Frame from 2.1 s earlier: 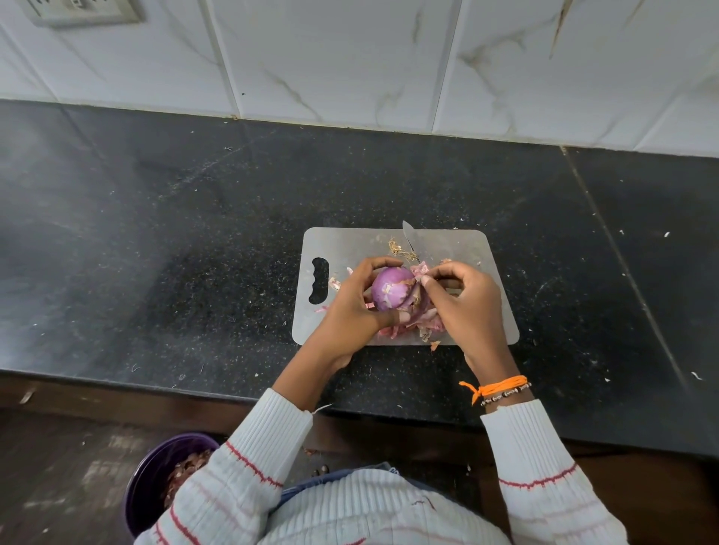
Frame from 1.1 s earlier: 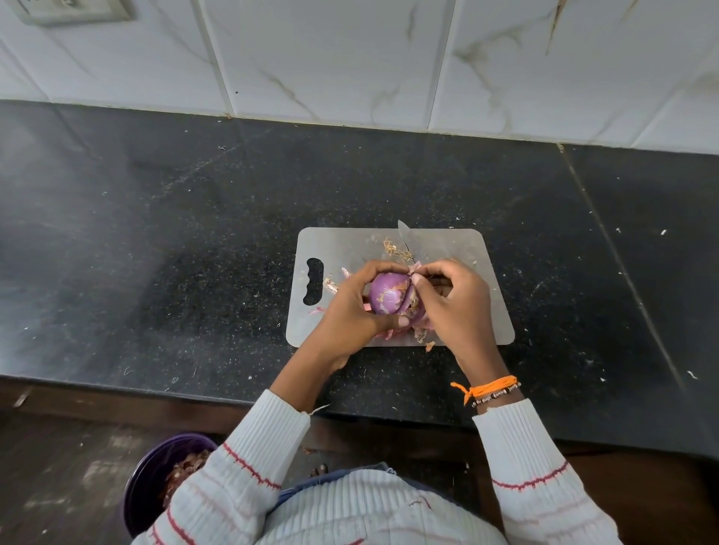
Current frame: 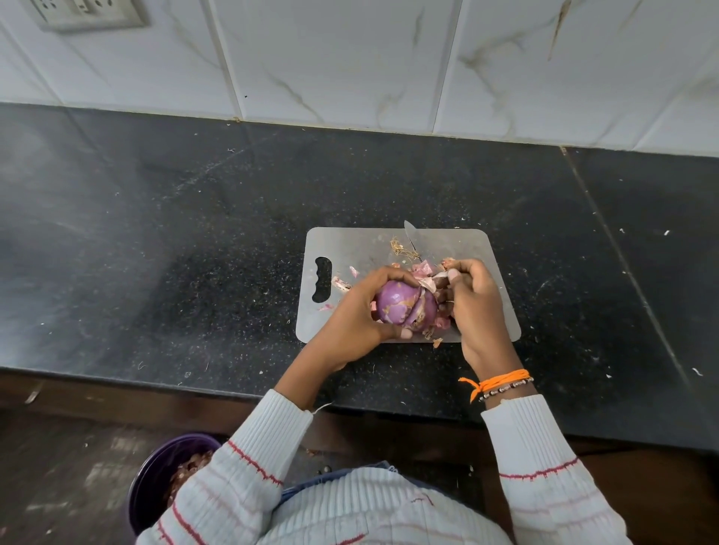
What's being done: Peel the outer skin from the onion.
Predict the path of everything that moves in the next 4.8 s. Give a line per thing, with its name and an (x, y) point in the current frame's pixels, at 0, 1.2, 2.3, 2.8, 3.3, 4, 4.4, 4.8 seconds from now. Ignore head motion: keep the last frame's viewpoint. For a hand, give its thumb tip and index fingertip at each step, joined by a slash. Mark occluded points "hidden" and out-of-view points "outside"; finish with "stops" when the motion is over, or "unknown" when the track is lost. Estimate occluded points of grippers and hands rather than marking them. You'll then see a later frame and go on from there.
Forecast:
red onion: (404, 303) (405, 296) (410, 305) (408, 298) (413, 301) (395, 290) (411, 283) (421, 288)
left hand: (414, 339)/(416, 287) (422, 327)/(417, 272) (405, 309)/(410, 277) (410, 321)/(415, 270) (418, 315)/(419, 265) (376, 259)/(391, 279) (389, 277)/(396, 283) (408, 291)/(404, 248)
right hand: (454, 269)/(444, 263) (431, 278)/(428, 274) (435, 283)/(426, 279) (433, 278)/(426, 279) (447, 280)/(441, 281) (389, 305)/(389, 262) (428, 266)/(410, 267) (435, 263)/(417, 272)

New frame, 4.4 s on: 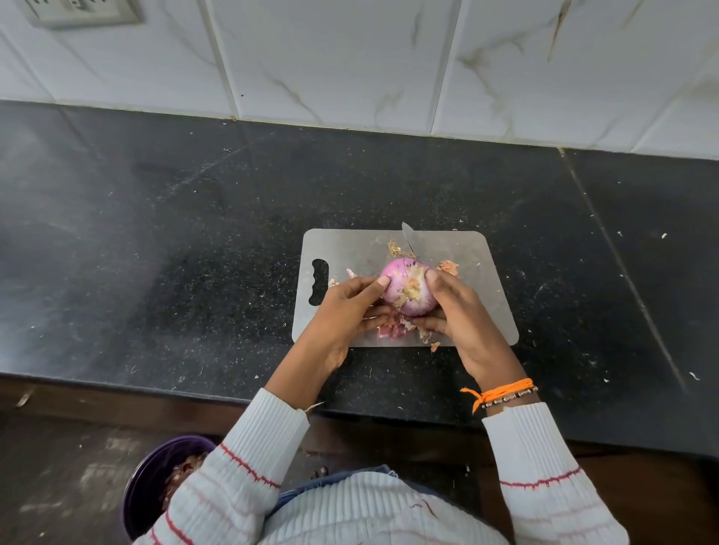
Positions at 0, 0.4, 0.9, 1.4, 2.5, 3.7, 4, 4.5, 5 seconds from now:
left hand: (387, 280)/(394, 287) (406, 296)/(402, 252) (392, 275)/(396, 271) (393, 276)/(408, 268) (395, 282)/(402, 273) (393, 278)/(403, 285) (389, 270)/(400, 278) (394, 272)/(404, 279) (386, 265)/(403, 276)
right hand: (426, 270)/(408, 270) (433, 267)/(415, 275) (420, 277)/(408, 273) (430, 262)/(433, 254) (448, 262)/(436, 265) (416, 281)/(418, 277) (427, 274)/(420, 261) (425, 279)/(421, 277) (413, 274)/(412, 260)

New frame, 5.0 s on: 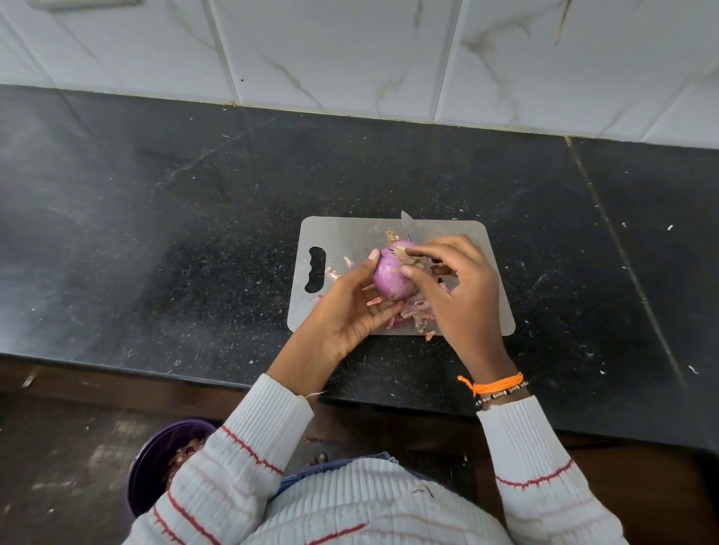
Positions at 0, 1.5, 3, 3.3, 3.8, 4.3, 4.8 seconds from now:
red onion: (397, 271) (388, 270) (389, 283) (390, 285) (383, 280) stops
left hand: (380, 252)/(397, 264) (383, 243)/(400, 272) (383, 265)/(397, 276) (376, 271)/(396, 279) (377, 261)/(396, 279) (382, 262)/(392, 279) (384, 260)/(396, 274)
right hand: (406, 261)/(406, 247) (405, 267)/(407, 261) (407, 267)/(413, 266) (431, 266)/(432, 258) (395, 283)/(400, 268) (406, 277)/(403, 271) (400, 281)/(402, 265)

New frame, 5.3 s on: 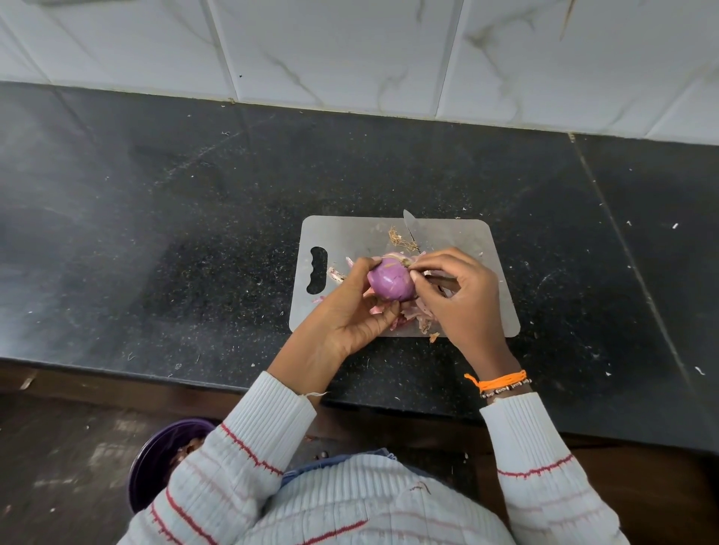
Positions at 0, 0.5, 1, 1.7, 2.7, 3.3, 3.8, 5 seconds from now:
left hand: (388, 259)/(399, 276) (390, 254)/(398, 270) (388, 249)/(400, 269) (392, 251)/(397, 271) (394, 255)/(403, 276) (387, 259)/(398, 277) (403, 282)/(400, 241) (405, 286)/(397, 245)
right hand: (414, 272)/(410, 265) (409, 276)/(410, 265) (412, 265)/(414, 264) (414, 274)/(413, 266) (418, 272)/(417, 265) (451, 259)/(450, 255) (422, 261)/(418, 255) (422, 268)/(420, 265)

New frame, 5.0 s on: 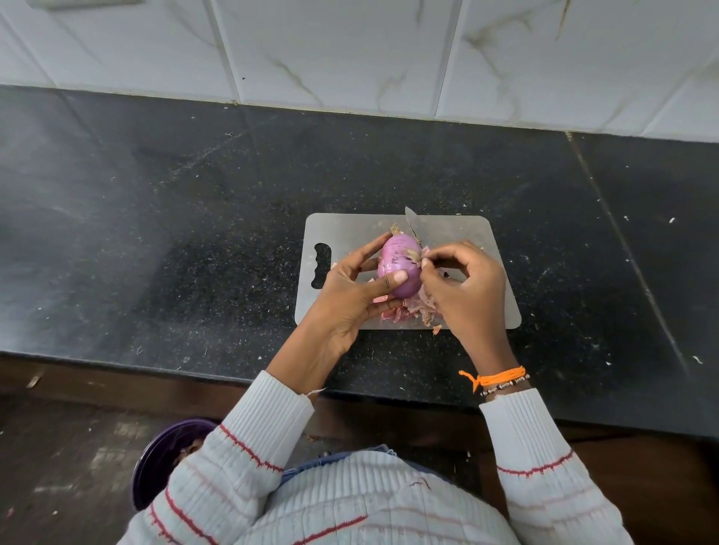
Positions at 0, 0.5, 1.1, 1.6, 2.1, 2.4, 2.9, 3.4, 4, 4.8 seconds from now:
left hand: (409, 277)/(400, 238) (406, 270)/(398, 236) (390, 256)/(403, 250) (387, 258)/(398, 251) (395, 252)/(395, 249) (392, 262)/(406, 250) (400, 266)/(406, 256) (399, 266)/(406, 258) (399, 270)/(403, 249) (401, 271)/(404, 243)
right hand: (425, 260)/(423, 257) (414, 258)/(418, 256) (422, 254)/(422, 244) (459, 244)/(451, 258) (398, 283)/(416, 237) (415, 280)/(408, 236) (414, 264)/(419, 253) (416, 262)/(418, 252) (414, 257)/(419, 251) (425, 254)/(427, 250)

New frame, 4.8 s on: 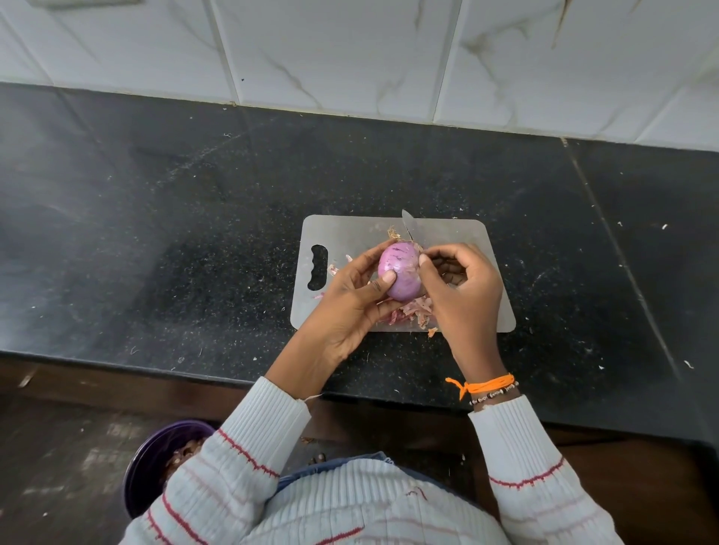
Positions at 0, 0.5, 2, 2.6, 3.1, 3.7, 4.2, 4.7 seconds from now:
left hand: (397, 274)/(400, 246) (398, 278)/(400, 249) (397, 273)/(402, 238) (409, 282)/(411, 244) (406, 276)/(404, 244) (408, 284)/(401, 241) (389, 266)/(396, 243) (386, 264)/(392, 242)
right hand: (421, 257)/(423, 253) (425, 259)/(425, 253) (454, 254)/(446, 267) (439, 258)/(437, 254) (455, 269)/(451, 271) (421, 256)/(422, 249) (436, 273)/(430, 282) (409, 258)/(412, 249)

